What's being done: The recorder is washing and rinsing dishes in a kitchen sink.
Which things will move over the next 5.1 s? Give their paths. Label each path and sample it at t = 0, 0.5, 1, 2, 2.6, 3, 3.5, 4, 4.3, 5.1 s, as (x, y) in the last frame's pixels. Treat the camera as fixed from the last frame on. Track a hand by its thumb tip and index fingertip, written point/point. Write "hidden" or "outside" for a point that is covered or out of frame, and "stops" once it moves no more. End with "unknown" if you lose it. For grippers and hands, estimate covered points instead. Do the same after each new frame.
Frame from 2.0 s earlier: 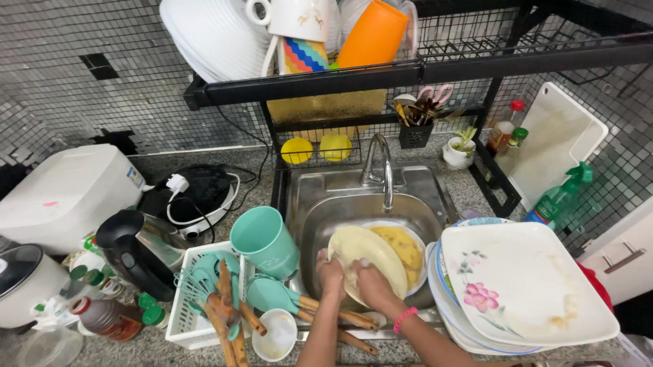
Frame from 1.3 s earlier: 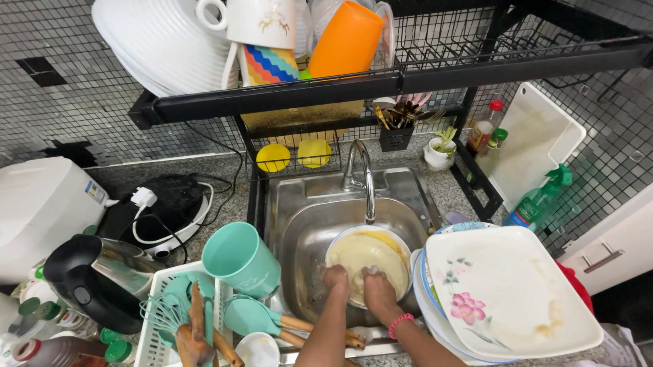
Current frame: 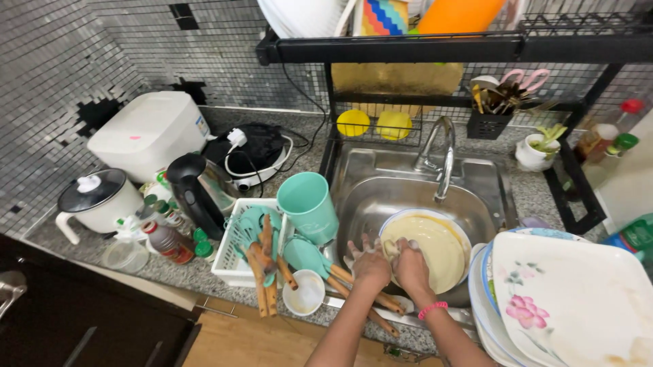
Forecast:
cream round plate: (426, 253) (426, 253) (426, 253) (426, 253) (426, 253) (413, 253) (419, 250) (382, 239) (385, 243) (393, 240)
yellow dish sponge: (392, 249) (338, 254) (305, 272) (326, 271) (393, 244) (414, 250) (411, 252) (400, 237) (373, 208) (346, 240)
left hand: (387, 263)/(382, 241) (341, 281)/(327, 251) (323, 297)/(308, 282) (344, 300)/(307, 261) (386, 265)/(371, 235) (382, 265)/(376, 259) (390, 243)/(379, 239) (353, 227)/(346, 224) (346, 224)/(349, 222) (331, 225)/(342, 220)
right hand: (398, 259)/(398, 245) (346, 257)/(345, 247) (309, 277)/(311, 267) (330, 266)/(325, 261) (400, 245)/(399, 237) (416, 252)/(418, 250) (411, 260)/(415, 253) (398, 244)/(394, 236) (377, 218)/(375, 205) (349, 254)/(348, 237)

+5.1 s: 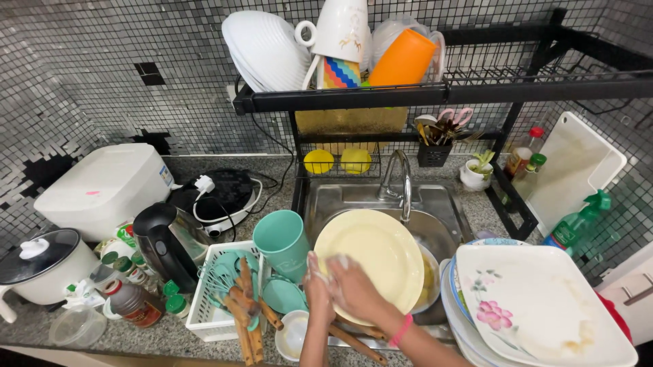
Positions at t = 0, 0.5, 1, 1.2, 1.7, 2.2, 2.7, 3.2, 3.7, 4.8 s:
cream round plate: (369, 265) (379, 276) (378, 265) (368, 265) (348, 254) (349, 249) (345, 244) (354, 241) (348, 238) (357, 239)
yellow dish sponge: (326, 269) (359, 281) (377, 211) (387, 203) (341, 228) (328, 240) (359, 225) (346, 217) (376, 248) (409, 225)
left hand: (310, 257)/(319, 252) (339, 259)/(344, 259) (347, 263)/(348, 258) (329, 252)/(325, 251) (309, 249)/(306, 249) (311, 250)/(312, 247) (299, 250)/(307, 246) (307, 246)/(313, 242) (302, 243)/(310, 239) (307, 248)/(309, 242)
right hand: (331, 282)/(328, 265) (373, 293)/(356, 277) (370, 223)/(375, 212) (380, 208)/(388, 197) (339, 248)/(338, 226) (337, 251)/(323, 236) (366, 241)/(359, 213) (358, 231)/(349, 212) (384, 260)/(376, 243) (414, 232)/(414, 219)

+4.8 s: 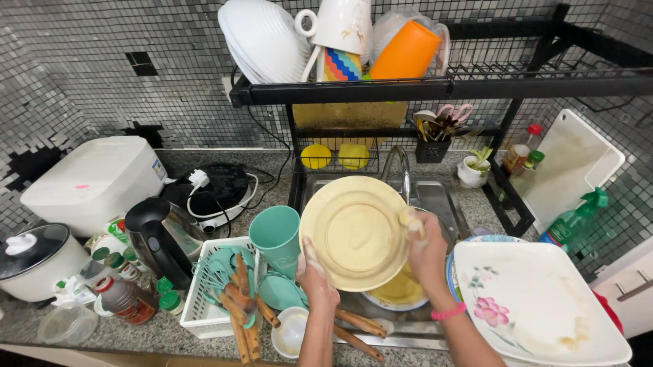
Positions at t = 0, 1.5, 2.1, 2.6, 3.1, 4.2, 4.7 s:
cream round plate: (356, 233) (369, 261) (375, 266) (363, 255) (379, 261) (362, 260) (377, 267)
yellow dish sponge: (409, 220) (364, 219) (358, 222) (364, 264) (341, 252) (329, 267) (362, 281)
left hand: (306, 242)/(307, 236) (325, 247)/(329, 243) (333, 249)/(334, 242) (315, 247)/(315, 241) (327, 245)/(332, 239) (310, 244)/(322, 244) (337, 259)/(343, 256)
right hand: (414, 228)/(415, 214) (369, 226)/(364, 215) (363, 229)/(363, 221) (374, 281)/(359, 264) (351, 256)/(344, 244) (335, 276)/(329, 261) (359, 296)/(356, 272)

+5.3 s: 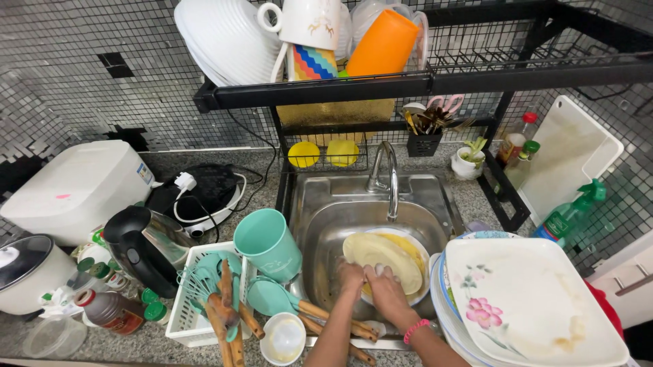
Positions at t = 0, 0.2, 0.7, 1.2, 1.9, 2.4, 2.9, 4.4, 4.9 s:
yellow dish sponge: (368, 286) (370, 288) (374, 287) (376, 282) (381, 270) (330, 276) (309, 294) (288, 328) (288, 328)
left hand: (355, 262)/(352, 259) (359, 265)/(351, 259) (366, 270)/(350, 262) (362, 273)/(353, 265) (371, 265)/(369, 258) (326, 275)/(315, 264) (312, 306)/(294, 282) (345, 300)/(337, 274) (389, 257)/(384, 236)
right hand: (374, 285)/(367, 271) (379, 286)/(372, 275) (382, 287)/(376, 273) (375, 295)/(379, 276) (380, 270)/(387, 260) (325, 296)/(321, 278) (303, 320)/(303, 287) (362, 270)/(362, 258) (415, 229)/(415, 225)

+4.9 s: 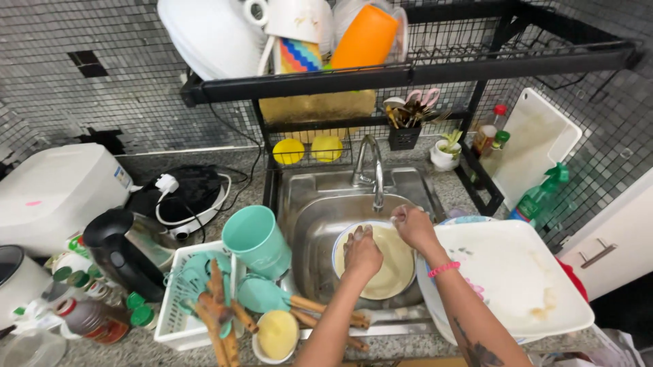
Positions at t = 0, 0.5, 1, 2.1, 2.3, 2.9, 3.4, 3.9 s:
left hand: (372, 246)/(366, 226) (373, 232)/(368, 219) (369, 229)/(363, 221) (370, 213)/(369, 202) (374, 209)/(372, 191) (373, 219)/(378, 189) (365, 240)/(365, 223) (369, 243)/(365, 221)
right hand: (395, 218)/(395, 214) (393, 198)/(394, 195) (385, 189)/(385, 193) (372, 180)/(370, 188) (372, 186)/(373, 189) (379, 186)/(375, 191) (373, 235)/(375, 230) (368, 230)/(368, 223)

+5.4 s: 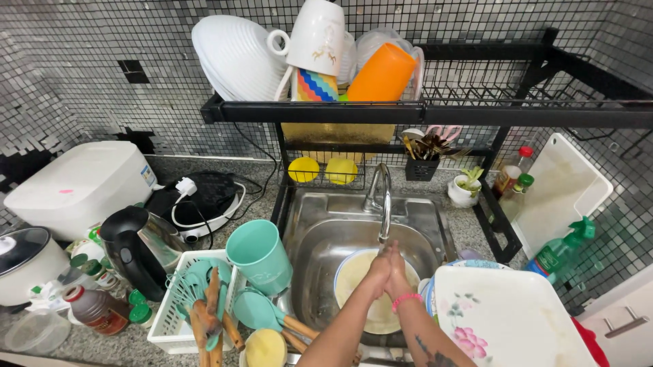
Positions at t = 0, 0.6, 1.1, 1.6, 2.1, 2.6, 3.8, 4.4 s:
teal utensil holder cup: (259, 257) (259, 257) (259, 257) (259, 257) (259, 257) (269, 243) (359, 263) (379, 270)
left hand: (387, 243)/(394, 247) (388, 246)/(391, 248) (358, 253)/(359, 250) (360, 247)/(360, 256) (291, 237)/(274, 217) (290, 241)/(290, 232) (335, 259)/(334, 257) (373, 257)/(373, 250)
right hand: (396, 243)/(382, 250) (398, 247)/(388, 246) (382, 242)/(378, 243) (357, 243)/(355, 235) (368, 245)/(376, 231) (373, 246)/(380, 234) (401, 249)/(396, 252) (395, 271)/(417, 254)

